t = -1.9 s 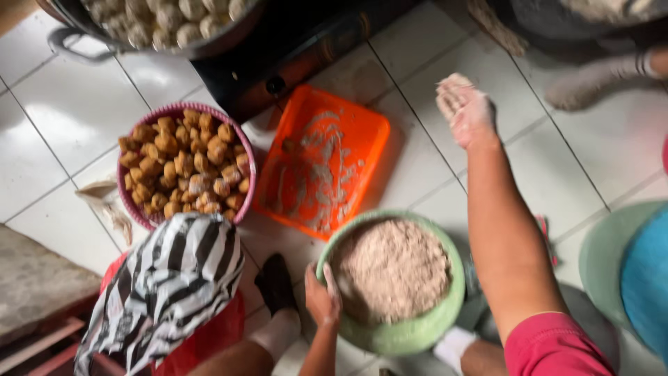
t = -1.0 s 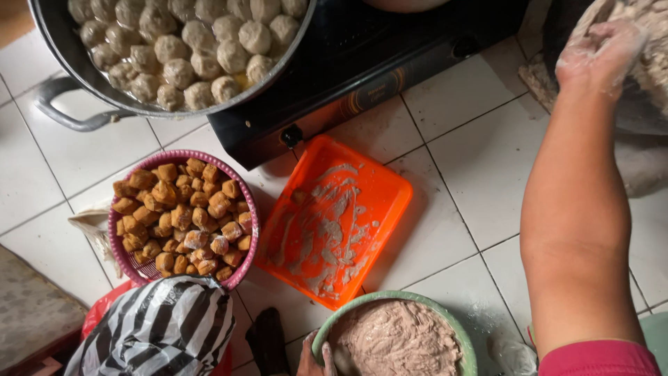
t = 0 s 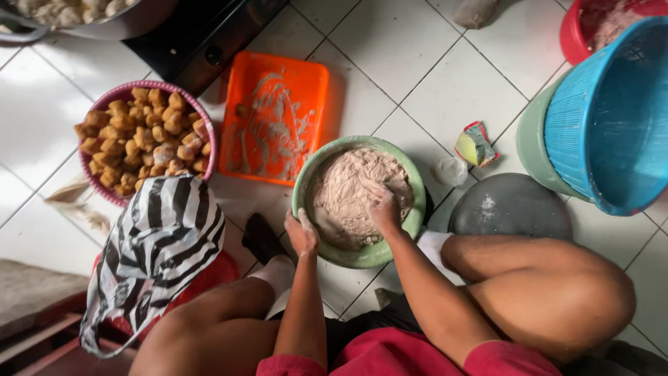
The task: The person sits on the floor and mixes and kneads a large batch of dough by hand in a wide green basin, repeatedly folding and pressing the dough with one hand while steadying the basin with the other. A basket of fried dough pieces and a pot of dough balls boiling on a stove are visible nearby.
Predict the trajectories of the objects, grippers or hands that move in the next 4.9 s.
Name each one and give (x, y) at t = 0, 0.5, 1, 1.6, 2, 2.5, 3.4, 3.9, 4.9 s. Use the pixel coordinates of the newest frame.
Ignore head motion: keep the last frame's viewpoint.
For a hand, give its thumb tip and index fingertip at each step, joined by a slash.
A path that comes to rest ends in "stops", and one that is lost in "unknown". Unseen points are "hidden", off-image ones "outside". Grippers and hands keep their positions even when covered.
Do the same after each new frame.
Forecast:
wide light green basin: (358, 202) (362, 204) (369, 210) (373, 204) (375, 208) (375, 202) (374, 198) (378, 201) (377, 191)
pinkish dough mass: (358, 196) (360, 198) (364, 202) (368, 200) (367, 202) (367, 197) (368, 198) (371, 202) (370, 190)
left hand: (300, 204)/(287, 202) (296, 202)/(290, 195) (300, 205)/(302, 204) (304, 205)/(303, 205) (307, 210)/(304, 211) (306, 203)/(304, 203) (302, 202)/(304, 206) (306, 206)/(307, 207) (313, 202)/(312, 207)
right hand: (366, 194)/(367, 182) (394, 170)/(404, 173) (391, 158)/(396, 159) (387, 171)/(402, 173) (385, 167)/(398, 170) (371, 169)/(387, 164) (367, 175)/(374, 173) (377, 154)/(380, 152) (389, 166)/(390, 156)

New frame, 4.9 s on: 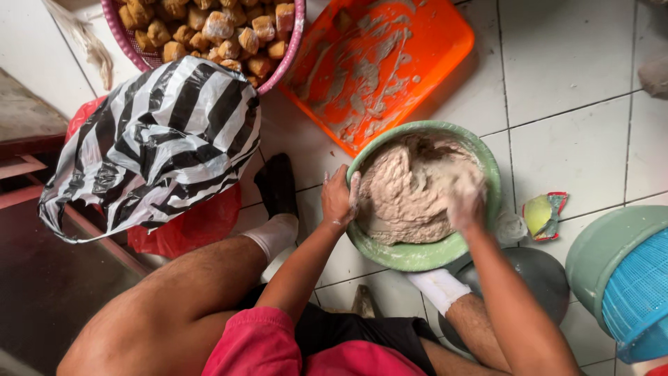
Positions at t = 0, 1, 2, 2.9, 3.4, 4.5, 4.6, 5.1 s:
wide light green basin: (423, 195) (414, 200) (361, 192) (371, 198) (377, 199) (371, 174) stops
pinkish dough mass: (415, 190) (403, 196) (359, 193) (366, 194) (367, 197) (370, 172) stops
left hand: (356, 174)/(351, 176) (342, 180)/(338, 173) (246, 190)/(276, 184) (288, 198)/(294, 197) (290, 200)/(294, 199) (289, 173)/(290, 175) (288, 174)/(290, 177) (287, 179)/(289, 180)
right hand: (453, 180)/(459, 168) (390, 147)/(387, 148) (341, 221)/(362, 213) (335, 216)/(351, 207) (357, 155)/(362, 153) (415, 155)/(421, 149) (418, 153)/(421, 149) (394, 153)/(402, 150)

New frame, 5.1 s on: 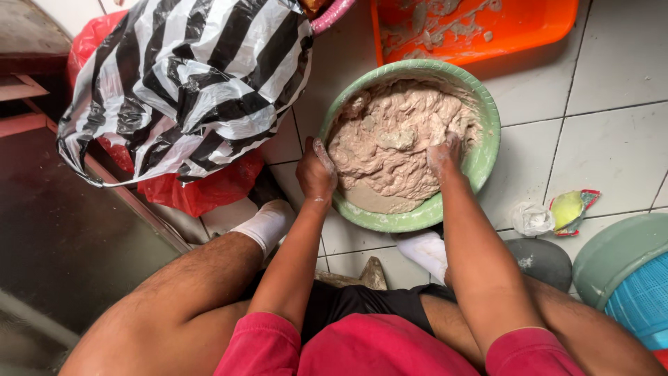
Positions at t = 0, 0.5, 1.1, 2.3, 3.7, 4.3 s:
pinkish dough mass: (400, 144) (402, 141) (402, 149) (397, 131) (396, 136) (396, 139)
left hand: (319, 143)/(320, 144) (321, 136)/(322, 135) (320, 143)/(321, 147) (330, 151)/(324, 127) (307, 323)/(317, 267) (313, 326)/(323, 270)
right hand: (431, 130)/(439, 127) (439, 144)/(442, 141) (429, 140)/(428, 139) (383, 201)/(388, 193) (411, 176)/(416, 172) (413, 156)/(411, 151)

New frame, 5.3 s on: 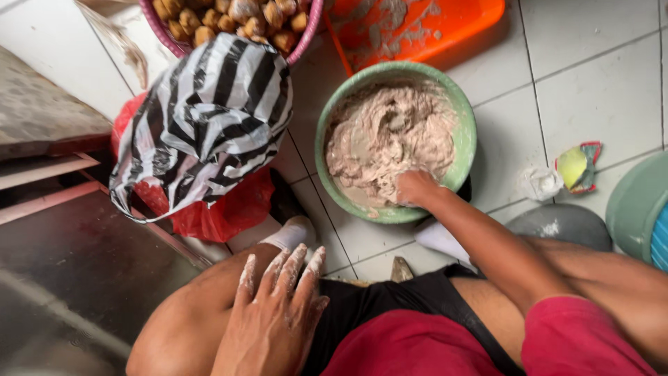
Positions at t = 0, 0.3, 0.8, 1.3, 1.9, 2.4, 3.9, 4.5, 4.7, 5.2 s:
left hand: (320, 302)/(317, 247) (332, 307)/(326, 255) (359, 314)/(365, 267) (357, 308)/(354, 262) (364, 320)/(357, 268) (353, 314)/(349, 263) (356, 291)/(359, 257) (328, 146)/(309, 137) (329, 148)/(310, 133) (335, 168)/(309, 150)
right hand: (399, 195)/(402, 189) (389, 164)/(389, 165) (393, 167)/(395, 145) (395, 163)/(401, 162) (384, 169)/(387, 155) (393, 159)/(400, 149) (405, 165)/(410, 164) (442, 149)/(448, 137) (442, 149)/(443, 140) (445, 144)/(443, 137)

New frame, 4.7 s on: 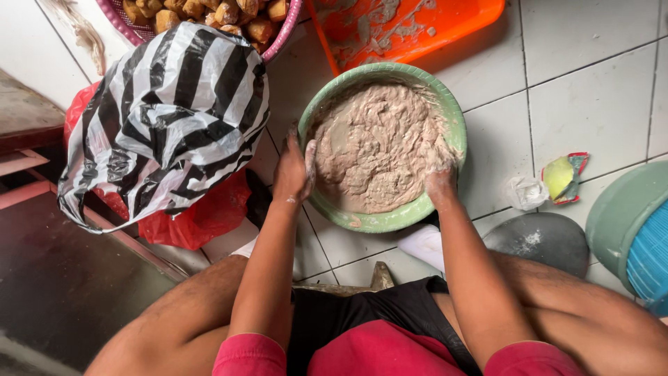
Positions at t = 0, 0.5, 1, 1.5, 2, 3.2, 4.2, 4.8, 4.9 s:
left hand: (312, 146)/(292, 129) (319, 166)/(291, 147) (314, 151)/(295, 139) (301, 134)/(306, 133) (303, 139)/(306, 138) (304, 140)/(310, 144) (310, 140)/(314, 140) (311, 132)/(301, 115) (313, 133)/(307, 117)
right hand: (430, 150)/(431, 140) (433, 144)/(432, 137) (376, 162)/(382, 152) (425, 126)/(428, 122) (419, 112)/(424, 115) (394, 139)/(407, 118) (368, 123)/(377, 122) (401, 211)/(413, 206) (397, 180)/(397, 169)

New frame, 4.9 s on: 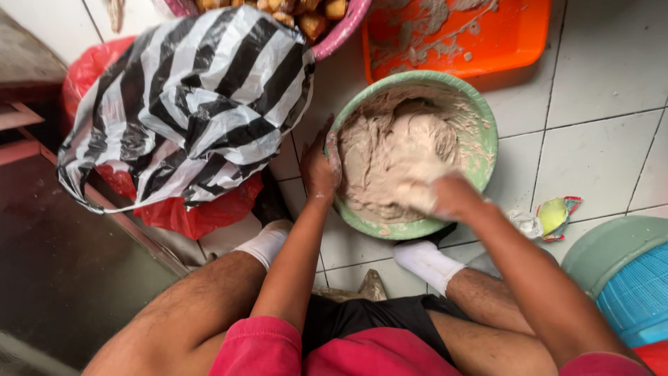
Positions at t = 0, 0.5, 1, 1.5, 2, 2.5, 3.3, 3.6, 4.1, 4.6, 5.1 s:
left hand: (334, 134)/(329, 116) (334, 143)/(333, 127) (329, 141)/(329, 126) (324, 130)/(325, 117) (327, 132)/(328, 126) (323, 149)/(326, 145) (325, 144)/(329, 143) (323, 152)/(325, 152) (327, 145)/(328, 141) (330, 147)/(329, 145) (328, 148)/(325, 147)
right hand: (409, 195)/(408, 183) (433, 145)/(435, 136) (404, 143)/(406, 135) (381, 182)/(382, 170) (422, 178)/(424, 174) (403, 151)/(405, 152) (407, 186)/(406, 186) (399, 161)/(401, 161) (399, 165)/(402, 148) (410, 182)/(412, 181) (405, 164)/(407, 155)

